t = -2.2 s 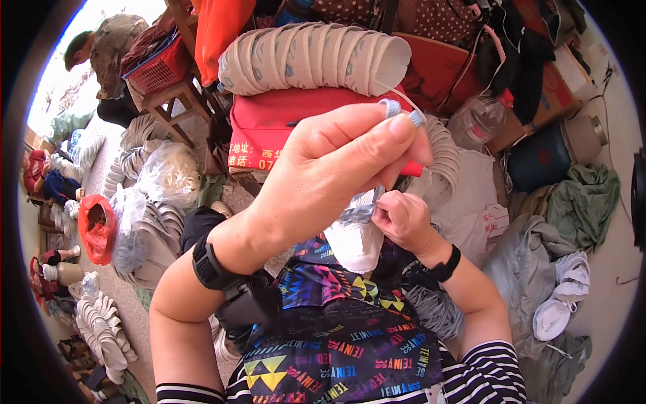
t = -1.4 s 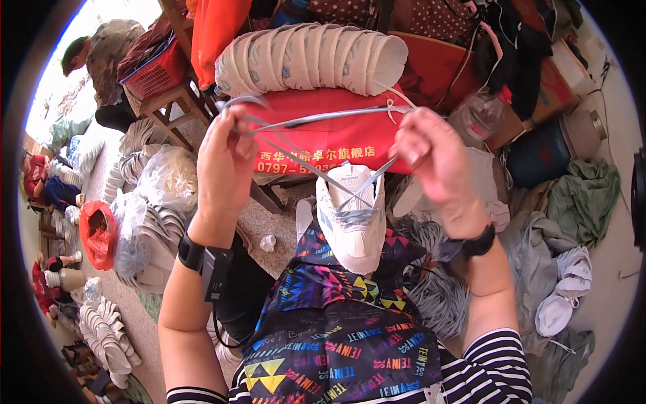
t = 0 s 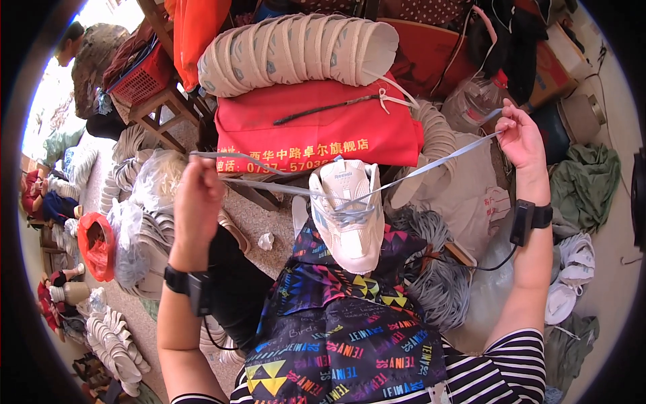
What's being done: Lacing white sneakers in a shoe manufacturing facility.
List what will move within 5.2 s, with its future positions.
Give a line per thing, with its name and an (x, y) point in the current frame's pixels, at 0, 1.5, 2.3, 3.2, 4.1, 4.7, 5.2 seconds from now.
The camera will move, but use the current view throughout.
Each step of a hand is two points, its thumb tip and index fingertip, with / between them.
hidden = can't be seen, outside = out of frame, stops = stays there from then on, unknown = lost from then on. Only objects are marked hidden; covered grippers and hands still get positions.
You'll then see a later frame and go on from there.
left hand: (195, 159)/(208, 165) (152, 178)/(161, 194) (300, 196)/(308, 188) (321, 215)/(318, 214) (304, 195)/(316, 200) (323, 215)/(326, 228) (326, 208)/(329, 196)
right hand: (512, 107)/(504, 100) (529, 107)/(523, 100) (377, 207)/(375, 207) (384, 200)/(381, 198) (372, 206)/(382, 205) (381, 204)/(374, 188) (374, 203)/(376, 197)

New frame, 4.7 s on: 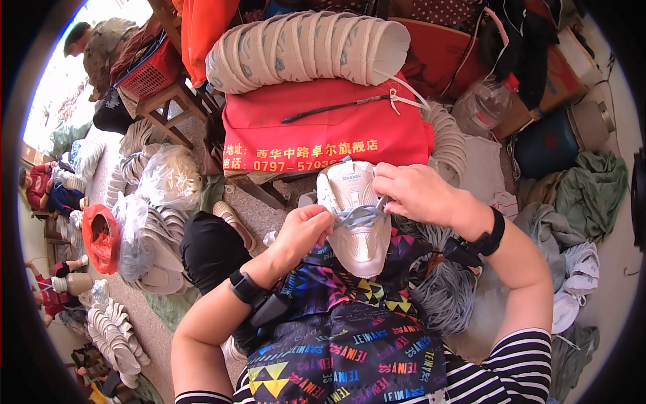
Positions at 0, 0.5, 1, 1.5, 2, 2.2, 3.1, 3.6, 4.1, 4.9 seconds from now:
grey-blue shoelace: (357, 215) (359, 217) (355, 216) (354, 216) (360, 216) (356, 215) (343, 215) (350, 213) (344, 206) (357, 208)
left hand: (330, 216)/(332, 230) (333, 209)/(337, 197) (331, 209)/(324, 207) (326, 179)/(325, 182) (345, 214)/(341, 209) (343, 213)/(340, 208) (311, 194)/(322, 192) (321, 205)/(323, 199) (332, 199)/(330, 196) (339, 199)/(339, 192)
right hand: (389, 207)/(382, 190) (382, 206)/(384, 200) (373, 199)/(376, 197) (371, 177)/(372, 180) (373, 192)/(373, 186) (372, 199)/(369, 190) (346, 197)/(344, 184) (345, 185)/(343, 173) (301, 121)/(302, 117) (376, 199)/(376, 190)

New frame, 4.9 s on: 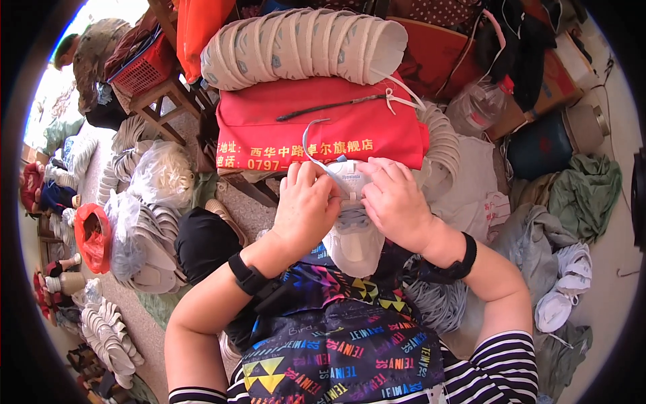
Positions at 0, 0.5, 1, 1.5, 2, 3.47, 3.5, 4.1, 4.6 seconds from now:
grey-blue shoelace: (351, 207) (353, 210) (350, 210) (346, 211) (350, 209) (369, 210) (368, 210) (351, 210) (344, 208)
left hand: (333, 198)/(332, 191) (340, 198)/(339, 194) (315, 205)/(312, 198) (311, 205)/(307, 203) (325, 210)/(329, 202) (355, 189)/(360, 185) (353, 185)/(358, 180) (308, 187)/(308, 186) (208, 182)/(204, 181)
right hand: (370, 198)/(370, 190) (371, 200)/(374, 195) (406, 165)/(405, 154) (365, 214)/(368, 206) (371, 203)/(373, 197) (418, 210)/(414, 217) (418, 210)/(414, 217) (411, 212)/(408, 219) (376, 212)/(375, 212)

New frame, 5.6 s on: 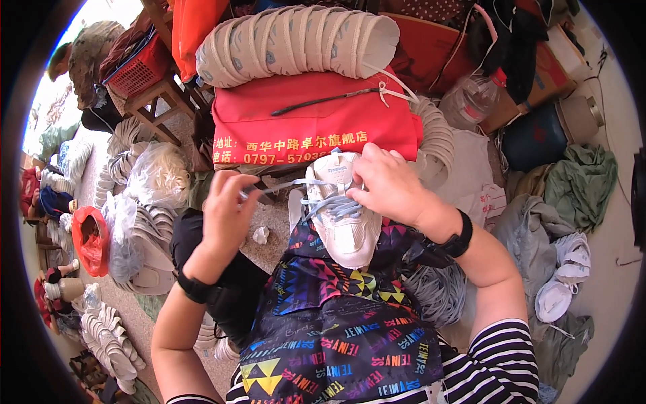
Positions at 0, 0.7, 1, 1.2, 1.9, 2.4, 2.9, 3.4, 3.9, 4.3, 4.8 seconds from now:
grey-blue shoelace: (336, 203) (345, 200) (347, 203) (345, 203) (339, 205) (342, 204) (338, 205) (340, 201) (343, 200) stops
left hand: (257, 194)/(253, 180) (328, 189)/(322, 181) (333, 194)/(328, 188) (337, 190)/(328, 185) (304, 176)/(304, 166) (331, 182)/(332, 191) (301, 208)/(320, 195) (275, 205)/(292, 186) (313, 221)/(307, 212) (320, 208)/(318, 203) (316, 205)/(312, 195)
right hand: (355, 187)/(362, 180) (369, 183)/(371, 170) (362, 188)/(367, 176) (364, 184)/(368, 176) (362, 184)/(365, 173) (361, 187)/(364, 176) (356, 187)/(356, 180) (369, 183)/(365, 175) (387, 158)/(391, 158) (503, 90)/(504, 94) (374, 174)/(376, 162)

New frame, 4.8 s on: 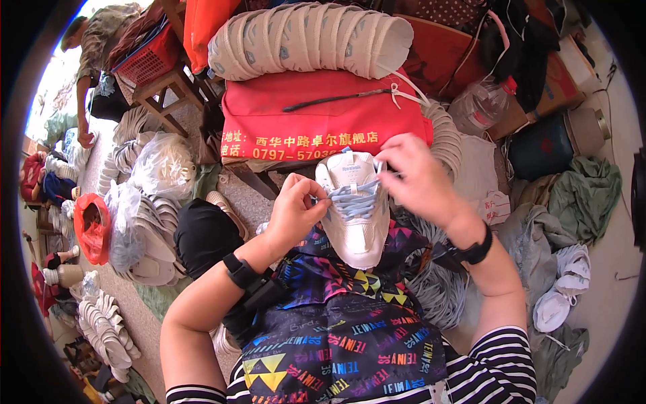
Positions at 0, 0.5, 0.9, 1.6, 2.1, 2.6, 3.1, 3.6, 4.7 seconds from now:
left hand: (324, 202)/(320, 192) (295, 180)/(291, 174) (330, 212)/(323, 207) (229, 169)/(236, 168) (153, 175)/(154, 168) (302, 175)/(311, 174) (325, 193)/(327, 196) (323, 197)/(320, 198) (339, 181)/(337, 181)
right hand: (384, 174)/(386, 162) (385, 186)/(391, 180) (380, 203)/(384, 198) (437, 161)/(435, 167) (504, 169)/(502, 164) (387, 182)/(384, 180) (385, 187)/(388, 191) (380, 192)/(387, 191) (364, 178)/(369, 179)

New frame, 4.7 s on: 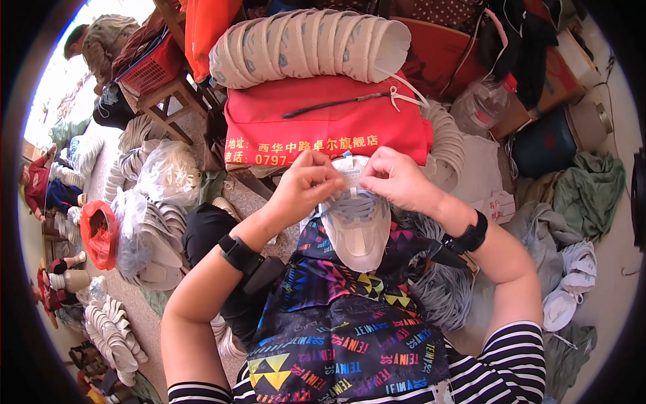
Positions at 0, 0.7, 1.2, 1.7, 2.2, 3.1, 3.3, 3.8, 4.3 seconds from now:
left hand: (339, 186)/(338, 186) (388, 185)/(404, 190) (212, 137)/(219, 139) (264, 159)/(277, 161) (315, 187)/(322, 197) (326, 193)/(318, 199) (324, 192)/(325, 177) (343, 183)/(337, 182) (332, 115)/(343, 113)

